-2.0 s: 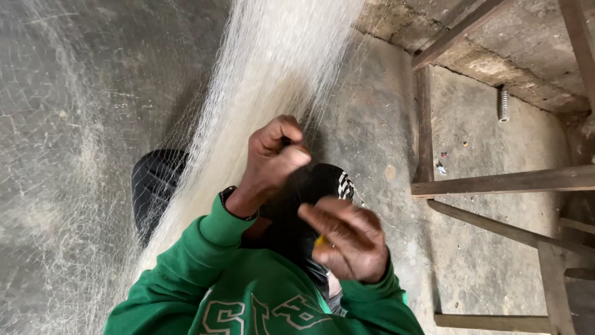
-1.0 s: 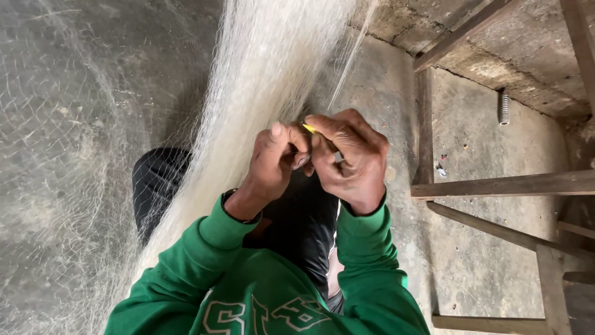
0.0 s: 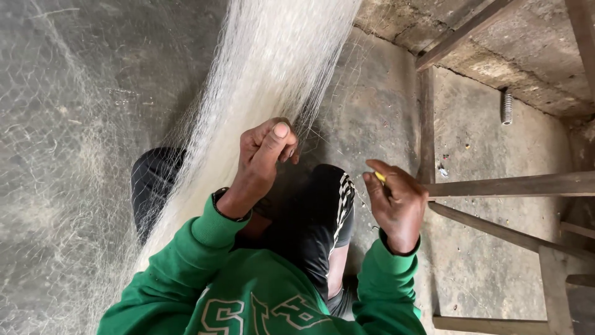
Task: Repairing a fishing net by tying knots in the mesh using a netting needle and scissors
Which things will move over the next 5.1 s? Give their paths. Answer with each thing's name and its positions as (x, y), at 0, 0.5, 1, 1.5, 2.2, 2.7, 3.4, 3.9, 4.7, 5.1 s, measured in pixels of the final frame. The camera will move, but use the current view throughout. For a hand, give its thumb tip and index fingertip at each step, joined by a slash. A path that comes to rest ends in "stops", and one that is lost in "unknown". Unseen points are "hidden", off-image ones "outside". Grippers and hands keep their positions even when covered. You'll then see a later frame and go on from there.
yellow netting needle: (380, 178) (341, 191) (327, 161) (331, 163) (337, 321) (320, 136) (465, 198) (368, 183) (378, 207) (355, 224)
white fishing net: (253, 98) (254, 100) (254, 102) (261, 102) (244, 101) (240, 100) (239, 97) stops
left hand: (283, 125)/(293, 146) (266, 139)/(288, 142) (280, 154)/(300, 153) (282, 153)/(306, 152) (311, 144)/(305, 150) (298, 136)/(301, 154) (297, 138)/(284, 135) (296, 130)/(287, 127) (296, 136)/(282, 136) (300, 142)/(283, 138)
right hand: (367, 171)/(366, 161) (322, 202)/(329, 168) (329, 160)/(329, 159) (324, 160)/(327, 153) (359, 294)/(365, 301) (326, 138)/(324, 137) (461, 196)/(457, 191) (344, 178)/(339, 173) (353, 214)/(338, 195) (340, 236)/(322, 207)

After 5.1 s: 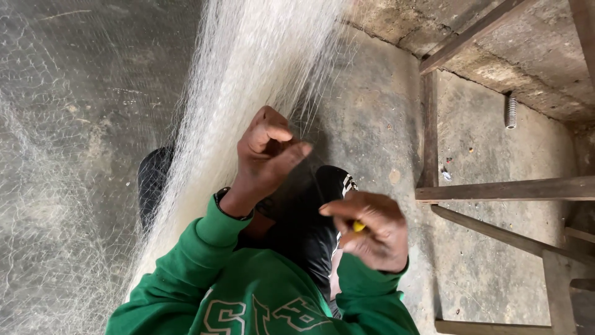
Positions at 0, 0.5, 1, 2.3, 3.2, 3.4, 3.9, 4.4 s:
yellow netting needle: (358, 226) (319, 149) (316, 141) (341, 226) (308, 156) (394, 177) (519, 288) (365, 312)
white fishing net: (242, 98) (240, 100) (240, 100) (236, 103) (231, 104) (234, 104) (233, 105) (236, 99)
left hand: (304, 144)/(287, 139) (292, 135)/(290, 144) (296, 137)/(300, 149) (302, 145)/(296, 138) (310, 154)/(302, 141) (301, 149)/(301, 137) (322, 154)/(304, 147) (289, 137)/(280, 134)
right hand: (342, 237)/(325, 208) (330, 153)/(322, 150) (324, 141)/(321, 145) (341, 230)/(333, 224) (307, 158)/(310, 146) (409, 178)/(393, 172) (583, 327)/(549, 313) (361, 297)/(343, 302)

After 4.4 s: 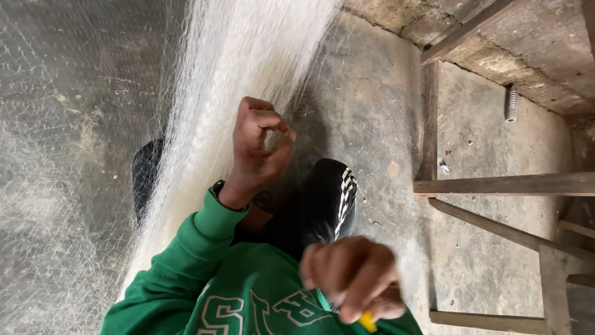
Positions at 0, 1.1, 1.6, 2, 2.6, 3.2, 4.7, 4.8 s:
yellow netting needle: (366, 321) (310, 143) (320, 151) (493, 214) (471, 247) (374, 188) (252, 161) (257, 164)
white fishing net: (231, 93) (224, 93) (231, 86) (227, 71) (199, 68) (238, 65) (239, 69) (239, 70)
left hand: (287, 134)/(278, 131) (294, 131)/(288, 130) (303, 133)/(295, 128) (239, 143)/(235, 141) (258, 140)/(238, 144) (267, 151)/(282, 127) (242, 136)/(275, 147) (250, 137)/(279, 149)
right hand: (362, 306)/(344, 310) (313, 141)/(317, 145) (318, 151)/(321, 144) (525, 223)/(531, 222) (505, 257)/(504, 256) (398, 183)/(390, 183) (280, 156)/(281, 155) (315, 148)/(315, 147)

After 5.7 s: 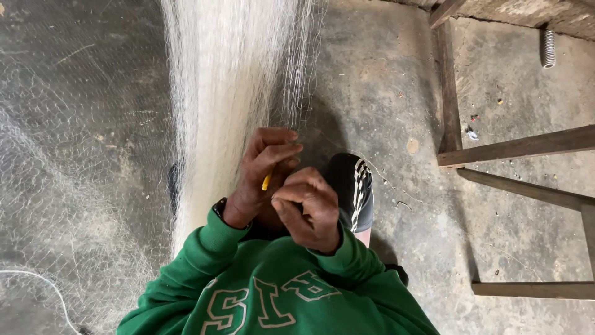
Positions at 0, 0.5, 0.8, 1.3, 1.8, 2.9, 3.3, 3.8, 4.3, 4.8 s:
yellow netting needle: (267, 181) (246, 163) (246, 161) (245, 157) (237, 161) (247, 179) (248, 180) (229, 164) (215, 163) (236, 172)
blue-handled scissors: hidden hidden hidden hidden hidden (315, 181) (323, 179) (313, 229) (307, 261) (334, 222)
white fishing net: (226, 98) (219, 97) (223, 96) (230, 99) (219, 101) (212, 120) (211, 118) (211, 92) (199, 117) (198, 138)
left hand: (292, 156)/(298, 147) (251, 148)/(263, 148) (253, 146)/(265, 147) (252, 143)/(264, 145) (245, 143)/(256, 147) (261, 168)/(273, 165) (263, 170)/(275, 165) (232, 153)/(246, 152) (216, 146)/(233, 146) (240, 159)/(253, 155)
right hand: (277, 194)/(275, 196) (318, 136)/(313, 141) (305, 141)/(302, 143) (303, 158)/(302, 156) (292, 160)/(291, 153) (305, 176)/(313, 176) (313, 167)/(316, 172) (294, 232)/(293, 233) (308, 271)/(287, 258) (353, 246)/(322, 227)

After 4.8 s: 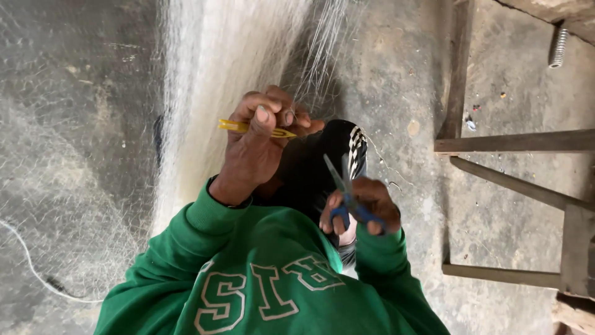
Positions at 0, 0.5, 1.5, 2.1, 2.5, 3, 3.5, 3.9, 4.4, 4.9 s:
yellow netting needle: (258, 129) (252, 140) (242, 145) (246, 144) (246, 146) (250, 140) (249, 139) (251, 150) (254, 157) (246, 157)
blue-handled scissors: (349, 198) (344, 174) (354, 155) (351, 158) (352, 159) (364, 163) (339, 171) (343, 141) (342, 143) (332, 137)
white fishing net: (216, 79) (200, 90) (205, 75) (225, 81) (225, 80) (216, 72) (210, 68) (215, 68) stops
left hand: (264, 113)/(279, 111) (266, 130)/(281, 128) (273, 147)/(291, 140) (272, 163)/(290, 142) (267, 163)/(283, 149) (257, 130)/(278, 132) (246, 117)/(273, 104) (245, 133)/(279, 105) (249, 143)/(283, 112) (253, 144)/(282, 110)
right hand: (367, 225)/(334, 202) (360, 206)/(329, 180) (379, 178)/(349, 159) (377, 180)/(346, 155) (378, 183)/(348, 158) (381, 204)/(354, 165) (348, 200)/(334, 161) (343, 149)/(352, 131) (346, 147)/(349, 131) (345, 147)/(342, 127)

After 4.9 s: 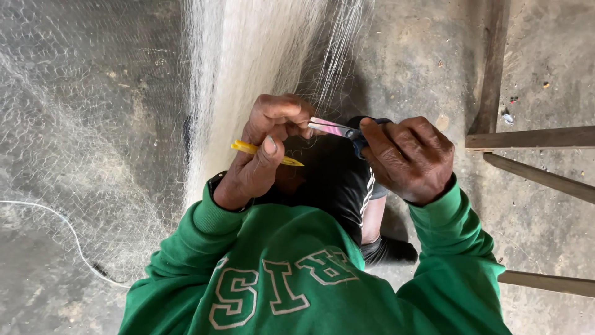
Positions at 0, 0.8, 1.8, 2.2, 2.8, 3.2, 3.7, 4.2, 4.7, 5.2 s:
yellow netting needle: (267, 154) (237, 125) (258, 140) (279, 187) (311, 160) (301, 155) (310, 160) (324, 168) (324, 168) hidden
blue-handled scissors: (352, 134) (332, 131) (310, 145) stops
white fishing net: (237, 74) (239, 48) (272, 26) (293, 82) (261, 142) (252, 128) (269, 102) (263, 98) (278, 101) (269, 117)
left hand: (272, 142)/(301, 109) (221, 94)/(255, 79) (246, 111)/(283, 105) (284, 174)/(306, 145) (312, 171)/(319, 168) (300, 158)/(298, 151) (317, 171)/(318, 165) (341, 139)/(341, 128) (315, 129)/(315, 128) (383, 181)/(387, 174)
right hand: (365, 144)/(362, 124) (328, 146)/(338, 125) (323, 100)/(307, 87) (358, 128)/(359, 120) (416, 114)/(407, 114) (392, 118)/(387, 114) (390, 119)/(385, 113) (403, 119)/(396, 119) (442, 127)/(435, 125) (463, 151)/(432, 114)

